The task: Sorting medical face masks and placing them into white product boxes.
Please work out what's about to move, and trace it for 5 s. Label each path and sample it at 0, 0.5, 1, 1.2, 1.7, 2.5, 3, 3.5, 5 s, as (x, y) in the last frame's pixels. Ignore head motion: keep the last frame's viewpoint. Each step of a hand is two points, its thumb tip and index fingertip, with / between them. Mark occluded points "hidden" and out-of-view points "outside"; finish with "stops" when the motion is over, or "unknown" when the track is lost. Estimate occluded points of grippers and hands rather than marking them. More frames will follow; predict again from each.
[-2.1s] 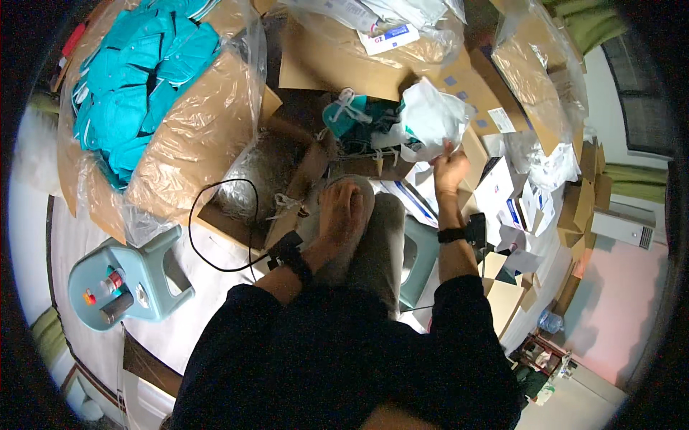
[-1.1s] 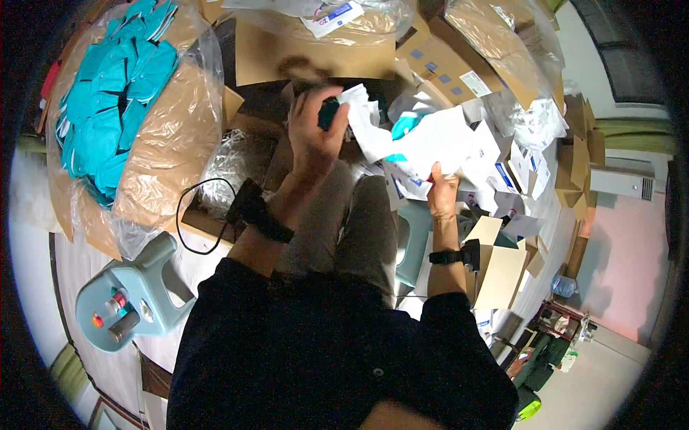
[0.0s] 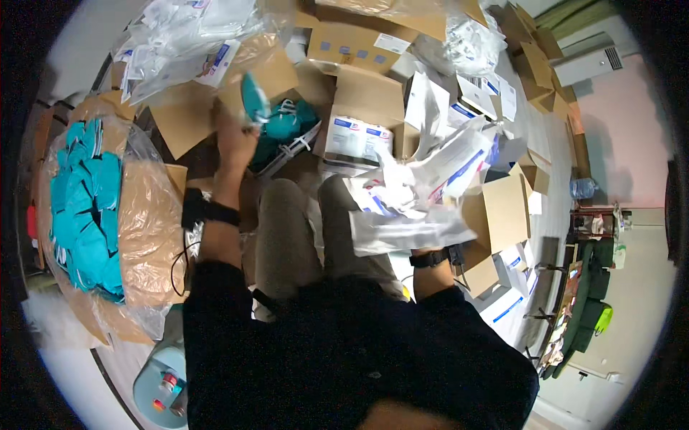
bunch of white plastic mask wrappers: (425, 193) (284, 166) (210, 29) (227, 29) (215, 19) hidden hidden hidden hidden
stack of white plastic mask packets: (344, 138) (344, 138) (344, 138) (344, 138) (348, 154) (378, 140) (328, 263) (330, 274) (328, 272)
left hand: (250, 125)/(241, 103) (309, 204)/(309, 172) (204, 38)/(207, 23) (229, 49)/(231, 42) (214, 54)/(215, 56) (269, 48)/(275, 33) (337, 241)/(337, 222) (340, 246)/(335, 237) (325, 235)/(315, 229)
right hand: (411, 171)/(402, 165) (305, 199)/(300, 199) (351, 170)/(346, 173) (364, 163)/(360, 166) (356, 140)/(362, 141) (404, 146)/(408, 145) (357, 263)/(357, 254) (355, 240)/(354, 234) (345, 235)/(354, 222)

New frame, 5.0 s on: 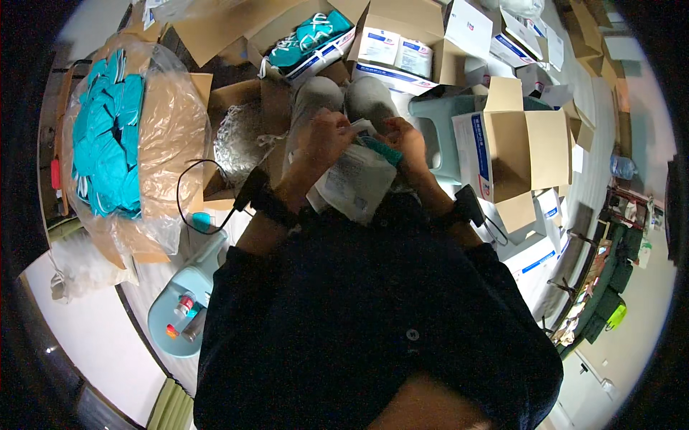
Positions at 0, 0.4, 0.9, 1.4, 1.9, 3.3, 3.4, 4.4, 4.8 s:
stack of white plastic mask packets: (355, 177) (361, 180) (362, 186) (357, 185) (354, 172) (357, 162) (356, 162) (356, 192) (383, 194)
bunch of teal face masks: hidden hidden hidden hidden (407, 203) (386, 198) (386, 196) (366, 204) (403, 206)
left hand: (352, 131)/(342, 126) (369, 136)/(361, 127) (377, 145)/(365, 135) (385, 154)/(375, 154) (376, 175)/(367, 174) (360, 228)/(352, 227) (357, 220)/(349, 219) (366, 139)/(358, 136) (383, 181)/(382, 179)
right hand: (375, 136)/(386, 124) (377, 129)/(377, 125) (380, 134)/(382, 135) (373, 128)/(376, 133) (378, 120)/(383, 122) (385, 109)/(394, 111) (384, 109)/(393, 111) (374, 128)/(379, 131) (377, 121)/(385, 127)

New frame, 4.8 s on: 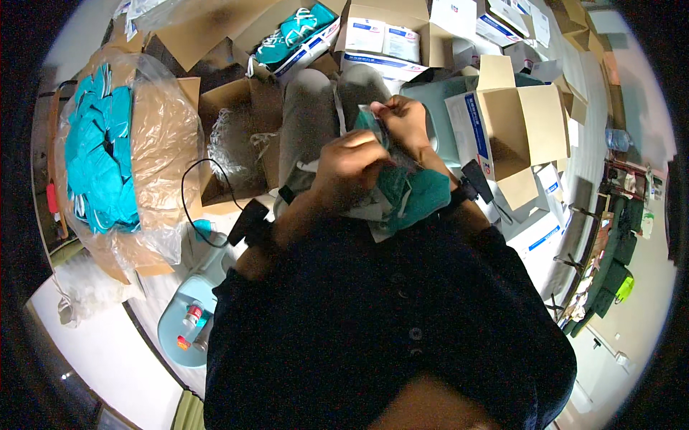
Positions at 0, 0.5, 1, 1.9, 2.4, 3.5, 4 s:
stack of white plastic mask packets: (385, 181) (359, 147) (368, 151) (371, 152) (374, 138) (384, 140) (361, 132)
bunch of teal face masks: (407, 191) (368, 144) (367, 158) (360, 163) (357, 148) (368, 138) (260, 105)
left hand: (385, 167)/(385, 165) (370, 184)/(358, 170) (374, 146)/(356, 122) (365, 132)/(351, 121) (351, 124)/(342, 125) (374, 145)/(355, 121) (233, 117)/(232, 95)
right hand: (372, 108)/(380, 113) (389, 94)/(396, 104) (386, 93)/(397, 103) (383, 96)/(393, 104) (389, 91)/(396, 100) (395, 90)/(403, 98) (398, 90)/(407, 98)

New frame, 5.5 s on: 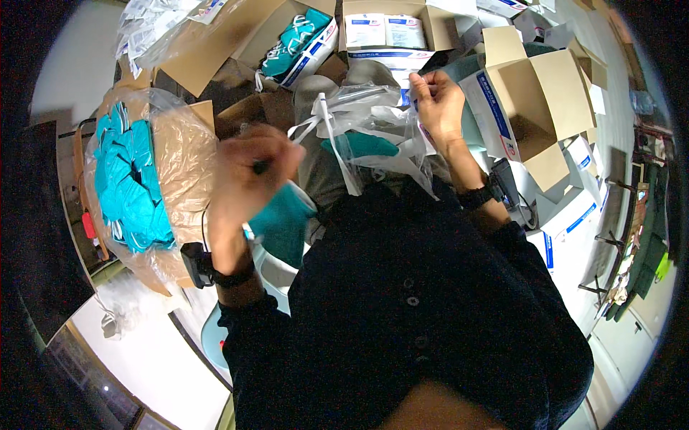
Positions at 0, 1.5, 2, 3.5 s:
stack of white plastic mask packets: (371, 131) (366, 120) (361, 124) (322, 85)
bunch of teal face masks: (280, 220) (292, 38) (297, 33) (297, 33)
left hand: (291, 154)/(289, 154) (294, 10)/(283, 18) (297, 58)/(286, 47) (313, 114)/(308, 107)
right hand: (412, 76)/(420, 87) (401, 104)/(410, 114) (404, 106)/(408, 114) (415, 78)/(390, 87)

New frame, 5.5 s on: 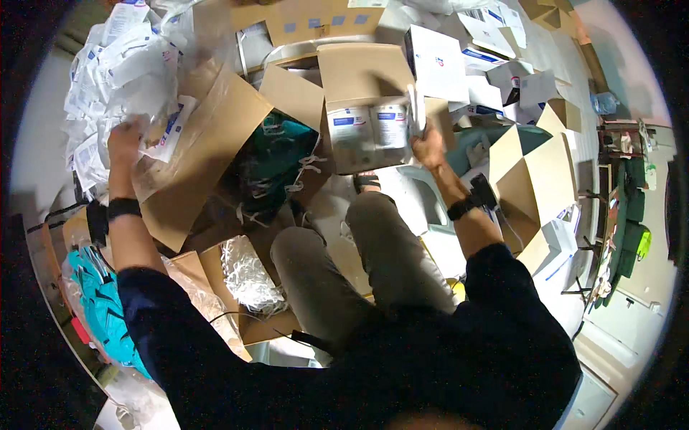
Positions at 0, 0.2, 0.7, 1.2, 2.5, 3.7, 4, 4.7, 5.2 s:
stack of white plastic mask packets: (416, 112) (406, 153) (369, 277) (379, 312) (386, 308) (391, 313) (387, 292) (395, 330) (385, 328)
left hand: (135, 119)/(129, 126) (221, 132)/(214, 121) (378, 269)/(375, 251) (382, 302)/(381, 278) (380, 314)/(372, 312) (390, 291)/(382, 293) (392, 309)/(391, 307) (393, 309)/(385, 308) (388, 303)/(384, 299)
right hand: (410, 138)/(414, 122) (410, 174)/(405, 157) (391, 303)/(391, 271) (396, 291)/(403, 285) (411, 262)/(411, 261) (392, 289)/(392, 288) (380, 249)/(383, 252) (400, 289)/(396, 290) (375, 281)/(384, 283)

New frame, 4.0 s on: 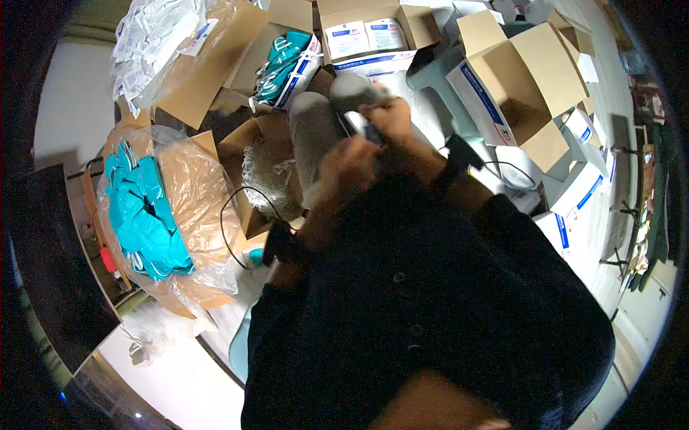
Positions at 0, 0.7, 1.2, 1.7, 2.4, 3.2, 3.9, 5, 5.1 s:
stack of white plastic mask packets: (366, 145) (365, 168) (361, 175) (355, 170) (322, 158) (356, 93) (412, 68) (430, 73) (428, 73)
teal face masks with white straps: hidden hidden hidden hidden hidden (344, 107) (310, 107) (345, 156) (347, 161)
left hand: (364, 150)/(363, 148) (358, 137)/(349, 136) (355, 135)/(353, 134) (321, 139)/(320, 152) (308, 153)/(311, 143) (301, 114)/(332, 101) (304, 122)/(307, 113) (338, 102)/(337, 113) (345, 106)/(345, 114)
right hand: (360, 109)/(366, 116) (360, 112)/(361, 122) (345, 120)/(355, 125) (377, 104)/(383, 97) (359, 155)/(350, 143) (403, 93)/(402, 94) (452, 73)/(446, 81) (450, 91)/(444, 85) (448, 90)/(441, 84)

